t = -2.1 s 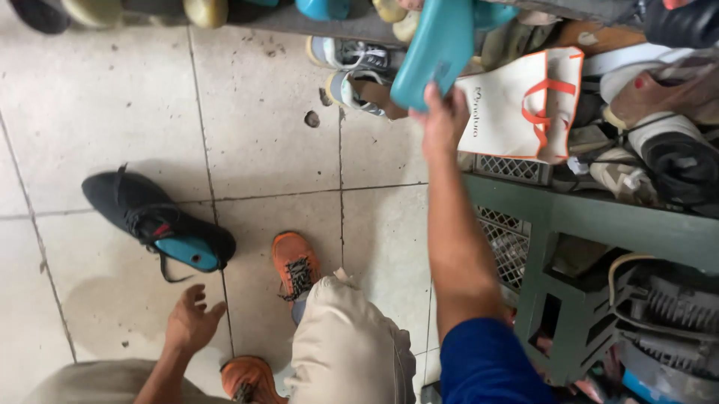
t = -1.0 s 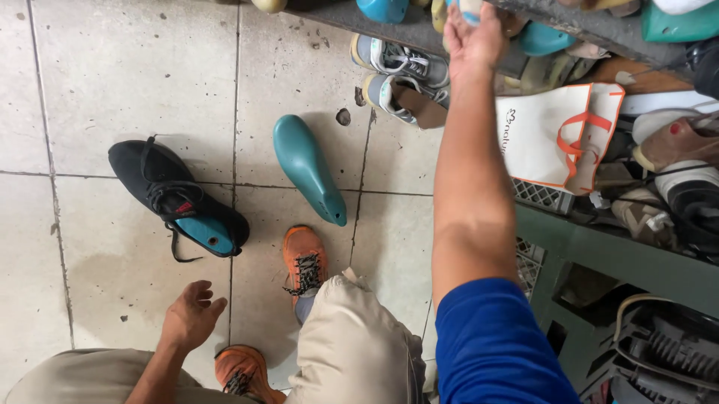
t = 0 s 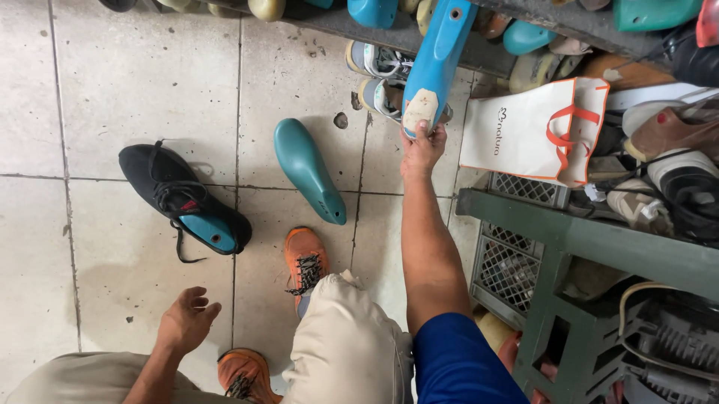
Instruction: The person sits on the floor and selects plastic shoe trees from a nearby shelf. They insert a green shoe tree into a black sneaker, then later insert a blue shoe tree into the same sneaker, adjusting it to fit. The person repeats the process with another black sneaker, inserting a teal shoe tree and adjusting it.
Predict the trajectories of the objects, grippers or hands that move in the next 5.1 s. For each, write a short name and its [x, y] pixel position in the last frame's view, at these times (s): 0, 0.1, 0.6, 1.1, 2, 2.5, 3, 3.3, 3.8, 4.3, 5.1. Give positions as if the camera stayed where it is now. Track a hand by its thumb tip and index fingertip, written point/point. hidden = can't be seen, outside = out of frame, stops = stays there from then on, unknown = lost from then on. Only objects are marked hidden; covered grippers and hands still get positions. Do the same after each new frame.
blue shoe last with tan toe patch: [435, 65] [434, 64] [434, 66] [383, 181] [359, 184] [365, 186] stops
blue shoe last with cream toe patch: [372, 11] [372, 11] [372, 11] [372, 11] [372, 11] [372, 11] [372, 11] outside [374, 41] [372, 41] [365, 35]
right hand: [424, 118]/[429, 118] [422, 119]/[426, 122] [407, 122]/[419, 110] [421, 210]/[427, 198] [368, 153]/[364, 132] [390, 211]/[396, 195] [374, 54]/[401, 39] [359, 2]/outside [393, 56]/[388, 56] [429, 37]/[434, 23] [386, 35]/[370, 44]

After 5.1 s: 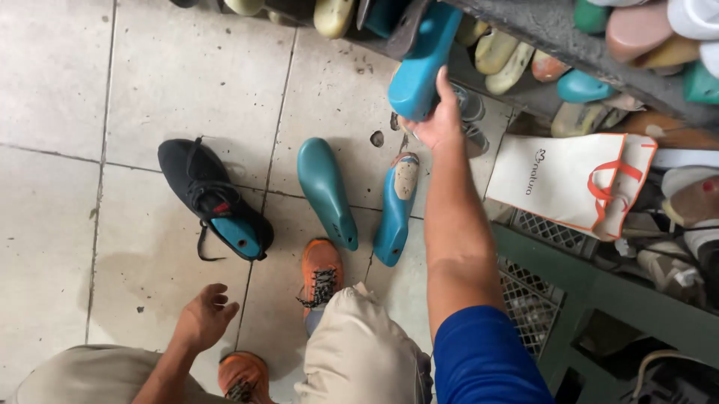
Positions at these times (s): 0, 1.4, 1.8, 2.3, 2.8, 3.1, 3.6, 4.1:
blue shoe last with cream toe patch: [424, 62] [376, 161] [362, 181] stops
plain blue shoe last: [237, 236] [237, 236] [237, 236] [237, 236] [300, 195] [402, 212] hidden hidden
black sneaker: [212, 198] [212, 198] [212, 198] [212, 198] [243, 191] [341, 240] [367, 287] [366, 301]
left hand: [238, 306]/[227, 291] [233, 313]/[219, 297] [235, 307]/[225, 290] [233, 313]/[221, 297] [211, 299]/[195, 278] [202, 243]/[219, 198] [318, 312]/[300, 260] [321, 316]/[300, 269]
right hand: [442, 64]/[420, 67] [363, 204]/[387, 195] [338, 276]/[343, 269] [271, 277]/[275, 240] [300, 220]/[302, 186] [441, 207]/[411, 190] [429, 254]/[417, 257] [451, 292]/[434, 301]

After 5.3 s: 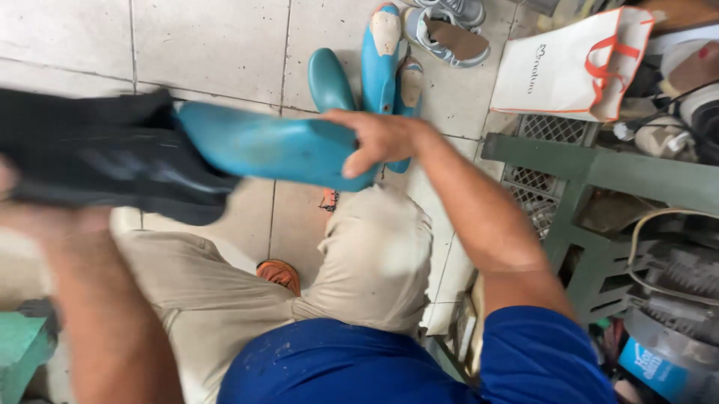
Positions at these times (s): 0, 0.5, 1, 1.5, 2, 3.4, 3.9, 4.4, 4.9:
teal green shoe last: [330, 84] [330, 84] [330, 84] [336, 99] [365, 108] [256, 232] [172, 268] [145, 303] [157, 279]
plain blue shoe last: [275, 148] [463, 130] [437, 137] [437, 137] [437, 137] [437, 137] hidden hidden hidden
black sneaker: [107, 155] [125, 176] [218, 127] [215, 132] [195, 123] [224, 210] [212, 219] [121, 304] [144, 289]
left hand: [23, 176]/[42, 112] [43, 181]/[71, 132] [135, 105]/[182, 91] [120, 107]/[180, 93] [83, 95]/[144, 75] [195, 207]/[223, 194] [160, 196]/[201, 185] [192, 338]/[111, 264] [184, 308]/[161, 283]
right hand: [347, 182]/[314, 123] [446, 148]/[473, 149] [385, 135]/[393, 115] [343, 142]/[366, 121] [409, 131]/[395, 106] [265, 225]/[278, 206] [199, 288]/[206, 253] [125, 275]/[161, 278] [112, 241]/[162, 250]

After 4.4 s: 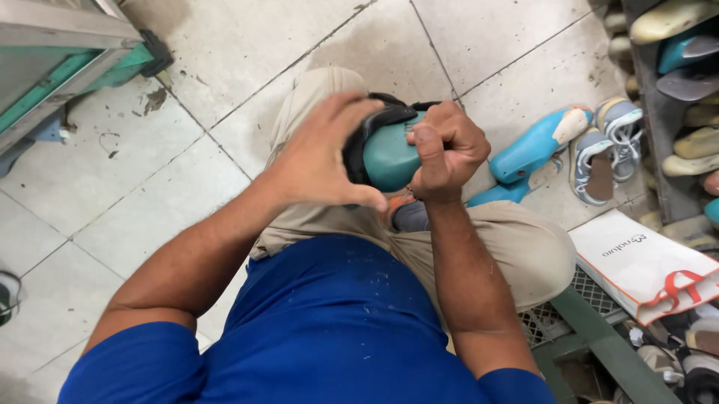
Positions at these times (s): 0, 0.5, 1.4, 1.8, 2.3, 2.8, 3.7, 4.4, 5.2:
teal green shoe last: [393, 153] [391, 142] [379, 126] [381, 124] [396, 128] [390, 131] [380, 119] [377, 119] [424, 194]
black sneaker: [365, 135] [360, 136] [342, 126] [354, 122] [371, 119] [374, 104] [360, 117] [358, 113] [414, 140]
left hand: [380, 201]/[373, 101] [348, 170]/[362, 142] [336, 196]/[322, 194] [355, 158]/[363, 103] [356, 148]/[360, 118] [367, 151]/[363, 115] [343, 141]/[354, 145] [344, 126]/[358, 132] [385, 100]/[413, 99]
right hand: [418, 127]/[418, 149] [416, 95]/[429, 131] [412, 87]/[427, 122] [412, 87]/[420, 118] [426, 92]/[434, 122] [417, 96]/[434, 128] [421, 74]/[422, 105] [412, 86]/[416, 107] [379, 256]/[416, 274]

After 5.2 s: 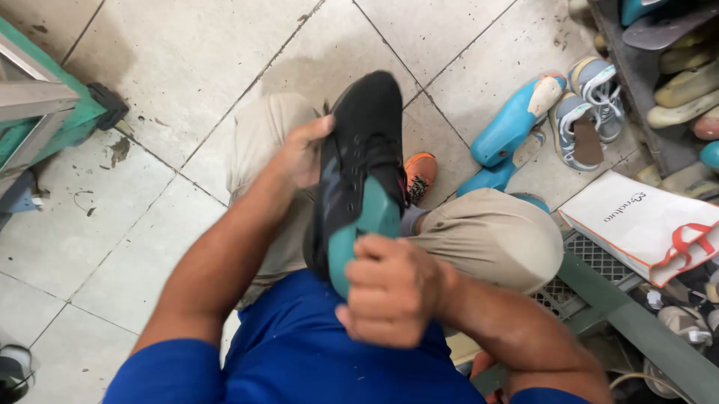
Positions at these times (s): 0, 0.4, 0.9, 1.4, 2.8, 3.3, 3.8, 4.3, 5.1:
teal green shoe last: [365, 230] [411, 240] [408, 260] [406, 221] [393, 257] [388, 241] [427, 228] [428, 212] [386, 206]
black sneaker: [359, 163] [383, 172] [367, 188] [359, 178] [354, 176] [351, 168] [363, 178] [371, 171] [419, 125]
left hand: [330, 122]/[362, 114] [355, 137]/[374, 132] [348, 151]/[359, 110] [340, 126]/[340, 99] [286, 107]/[346, 102] [299, 99]/[346, 91] [322, 136]/[336, 84] [338, 107]/[341, 80] [392, 185]/[394, 134]
right hand: [331, 305]/[376, 314] [410, 271]/[450, 220] [415, 288]/[426, 239] [415, 239]/[427, 204] [387, 290]/[404, 226] [386, 264]/[405, 213] [440, 256]/[448, 196] [446, 235]/[448, 182] [365, 240]/[395, 207]

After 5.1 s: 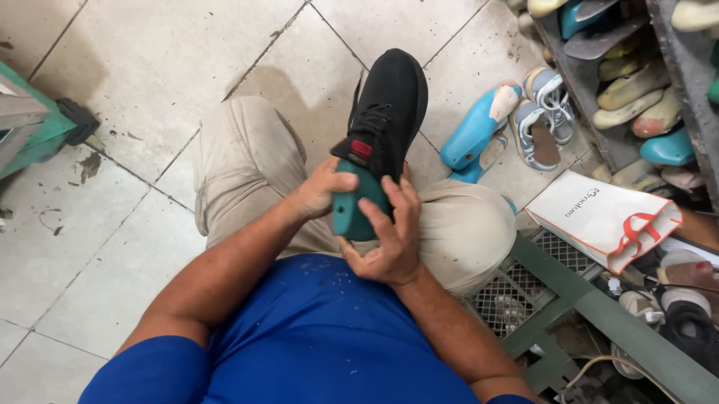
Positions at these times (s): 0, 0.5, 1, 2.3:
teal green shoe last: [358, 202] [337, 129] [324, 104] [338, 100]
black sneaker: [384, 126] [350, 91] [331, 58] [348, 58]
left hand: [363, 184]/[364, 137] [338, 100]/[346, 102] [336, 88]/[310, 61] [348, 122]/[319, 84]
right hand: [339, 233]/[364, 200] [353, 247]/[362, 234] [356, 254]/[358, 244] [684, 165]/[661, 157]

